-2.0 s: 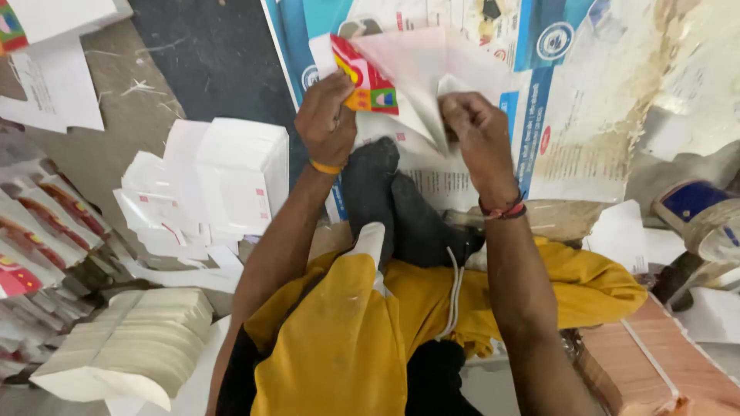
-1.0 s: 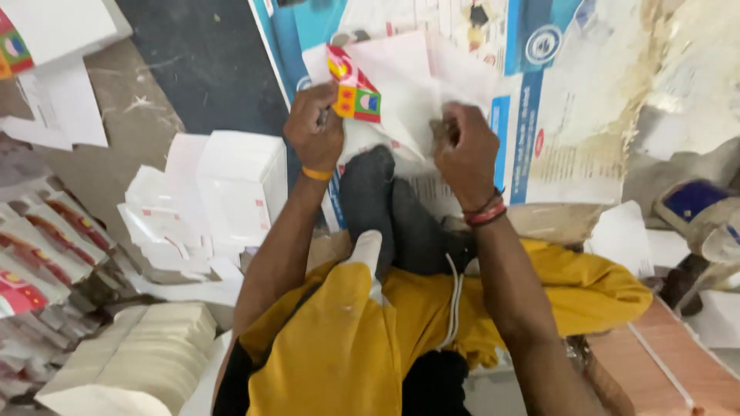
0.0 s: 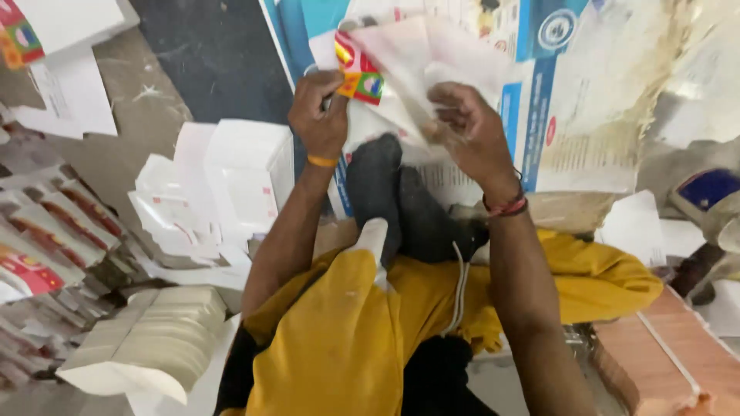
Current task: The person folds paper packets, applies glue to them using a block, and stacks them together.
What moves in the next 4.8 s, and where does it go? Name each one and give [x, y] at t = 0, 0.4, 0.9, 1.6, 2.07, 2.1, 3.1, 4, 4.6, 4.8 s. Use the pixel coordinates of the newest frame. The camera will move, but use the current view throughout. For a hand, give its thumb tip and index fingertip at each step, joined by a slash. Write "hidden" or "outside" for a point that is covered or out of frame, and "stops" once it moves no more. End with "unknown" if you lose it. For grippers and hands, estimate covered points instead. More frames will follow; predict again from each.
first stack of white paper packets with colourful print: [410, 83] [404, 74] [410, 77] [415, 81] [412, 83] [413, 84] [418, 96] [418, 82] [413, 101] [398, 86]
small grey block: [465, 213] hidden hidden hidden hidden hidden hidden [429, 146] [466, 60] [418, 67]
left hand: [344, 87]/[338, 82] [336, 71]/[331, 68] [341, 77]/[334, 74] [339, 73]/[333, 63] [336, 64]/[330, 59] [337, 68]/[330, 61] [339, 65]/[333, 63] [419, 163]/[431, 117] [427, 140]/[413, 51] [424, 128]/[394, 30]
right hand: [427, 121]/[437, 90] [415, 110]/[429, 90] [420, 119]/[427, 85] [433, 117]/[424, 101] [415, 113]/[426, 77] [412, 118]/[426, 77] [417, 122]/[430, 84] [431, 172]/[440, 152] [475, 86]/[458, 55] [419, 80]/[417, 63]

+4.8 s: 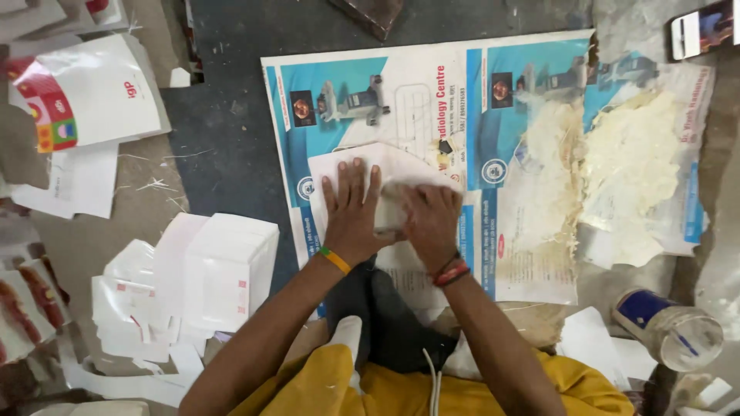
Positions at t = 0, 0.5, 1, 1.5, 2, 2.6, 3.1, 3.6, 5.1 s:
first stack of white paper packets with colourful print: [384, 206] [402, 210] [397, 207] [413, 197] [414, 205] [414, 205] [414, 205] hidden hidden
second stack of white paper packets with colourful print: [217, 273] [217, 273] [217, 273] [217, 273] [238, 256] [234, 272] [360, 237] [397, 207] [389, 216]
small grey block: [399, 194] [438, 297] [412, 239] [439, 313] stops
left hand: [405, 237]/[382, 170] [411, 234]/[398, 171] [395, 224]/[389, 172] [436, 236]/[429, 172] [258, 269]/[246, 255] [226, 294]/[203, 285] [292, 263]/[291, 257] [344, 168]/[380, 160] [353, 212]/[361, 200]
right hand: [400, 203]/[398, 191] [450, 283]/[453, 270] [409, 221]/[441, 199] [531, 236]/[552, 190] [398, 249]/[399, 238] [247, 289]/[253, 280] [378, 244]/[385, 228] [398, 226]/[410, 215] [431, 242]/[421, 246]

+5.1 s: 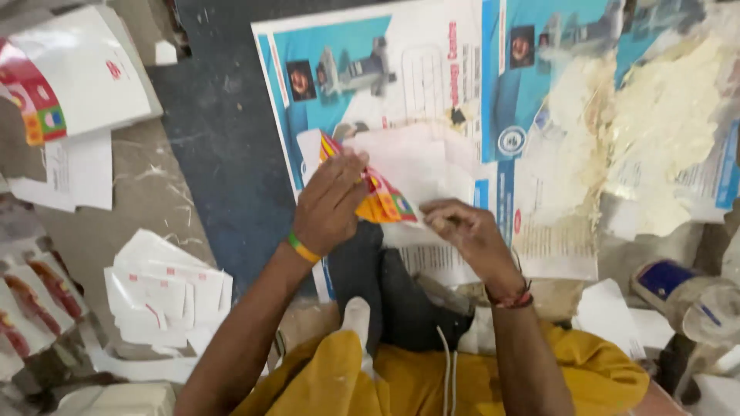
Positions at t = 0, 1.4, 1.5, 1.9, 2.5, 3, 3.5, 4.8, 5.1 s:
second stack of white paper packets with colourful print: [391, 183] [399, 169] [396, 172] [394, 165] [404, 163] [405, 168] [410, 168] [416, 167] [411, 159]
left hand: [352, 181]/[362, 168] [351, 183]/[357, 169] [355, 172]/[358, 161] [347, 190]/[351, 170] [346, 177]/[350, 161] [345, 174]/[351, 160] [348, 170]/[350, 157] [350, 183]/[347, 177] [352, 181]/[347, 173]
right hand: [437, 212]/[426, 216] [434, 218]/[445, 199] [437, 196]/[450, 174] [437, 214]/[444, 191] [436, 200]/[444, 184] [435, 199]/[443, 183] [433, 196]/[445, 183] [430, 199]/[438, 179] [424, 206]/[437, 182]

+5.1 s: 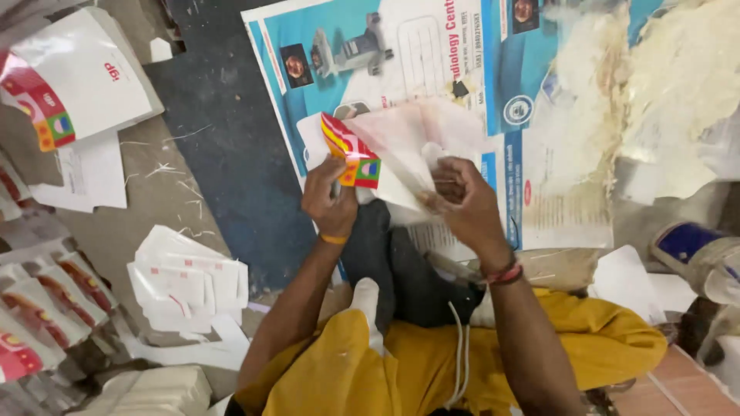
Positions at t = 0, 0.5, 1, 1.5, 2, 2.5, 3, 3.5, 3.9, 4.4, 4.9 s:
second stack of white paper packets with colourful print: [395, 159] [396, 154] [394, 159] [393, 166] [392, 174] [390, 155] [382, 178] [382, 169] [383, 170] [383, 162] [389, 169]
left hand: [352, 183]/[346, 176] [348, 181]/[342, 174] [352, 181]/[341, 177] [352, 191]/[340, 187] [352, 193]/[351, 158] [326, 175]/[337, 161] [336, 180]/[337, 149] [315, 163]/[320, 151] [316, 161]/[321, 152] [330, 168]/[336, 160] [329, 152]/[332, 144]
right hand: [423, 203]/[435, 179] [418, 197]/[429, 176] [416, 199]/[428, 180] [413, 205]/[424, 186] [413, 195]/[406, 189] [410, 176]/[415, 164] [407, 221]/[406, 204] [416, 181]/[413, 159] [411, 180]/[411, 170] [389, 188]/[399, 169] [415, 187]/[411, 181]

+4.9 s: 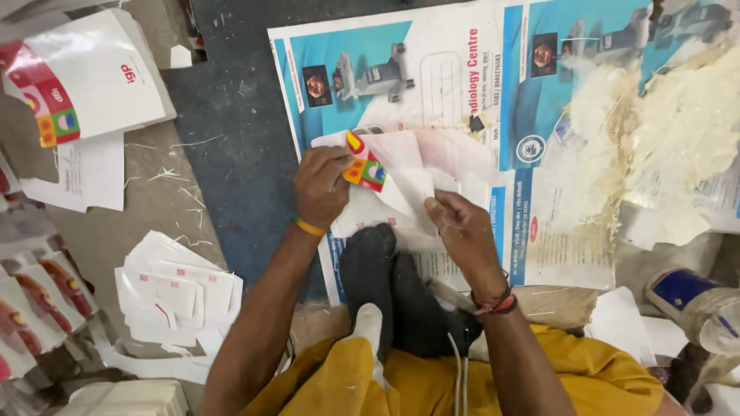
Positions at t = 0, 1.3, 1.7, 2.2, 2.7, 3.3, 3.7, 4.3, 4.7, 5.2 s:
left hand: [344, 164]/[349, 156] [353, 184]/[358, 163] [334, 169]/[338, 161] [343, 159]/[339, 155] [344, 153]/[339, 149] [355, 168]/[368, 139] [341, 166]/[345, 160] [344, 164]/[339, 161] [340, 157]/[336, 155] [339, 155]/[331, 155]
right hand: [430, 205]/[425, 198] [417, 198]/[414, 188] [423, 219]/[419, 205] [428, 187]/[435, 178] [422, 216]/[428, 200] [429, 174]/[418, 163] [411, 201]/[426, 168] [412, 226]/[427, 200] [415, 199]/[424, 182] [407, 215]/[417, 195]

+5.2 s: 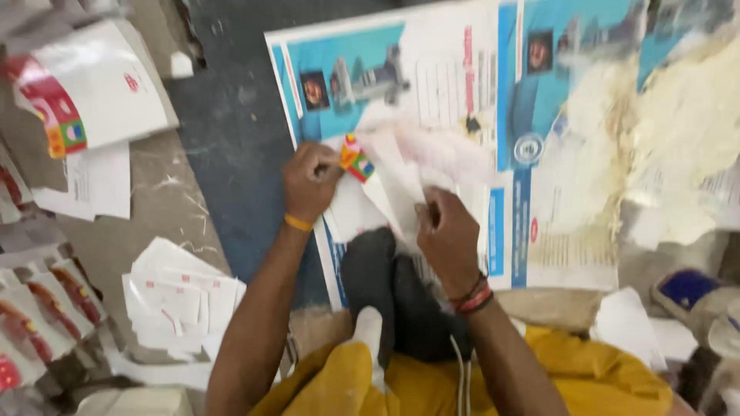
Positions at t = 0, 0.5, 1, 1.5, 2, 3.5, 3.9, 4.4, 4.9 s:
second stack of white paper packets with colourful print: [405, 188] [404, 184] [406, 181] [408, 171] [407, 186] [401, 175] [392, 168] [389, 165] [399, 181]
small grey block: hidden hidden hidden hidden hidden [442, 280] [409, 168] [415, 108] [454, 285]
left hand: [341, 153]/[334, 153] [345, 163]/[336, 160] [345, 155]/[334, 153] [348, 164]/[335, 164] [353, 162]/[347, 138] [408, 204]/[394, 146] [410, 210]/[385, 139] [407, 221]/[382, 138] [400, 221]/[384, 135]
right hand: [408, 211]/[418, 191] [410, 214]/[415, 200] [402, 215]/[414, 195] [393, 197]/[407, 176] [408, 187]/[403, 176] [447, 282]/[443, 269] [433, 162]/[422, 158] [436, 154]/[430, 146] [457, 281]/[450, 262]

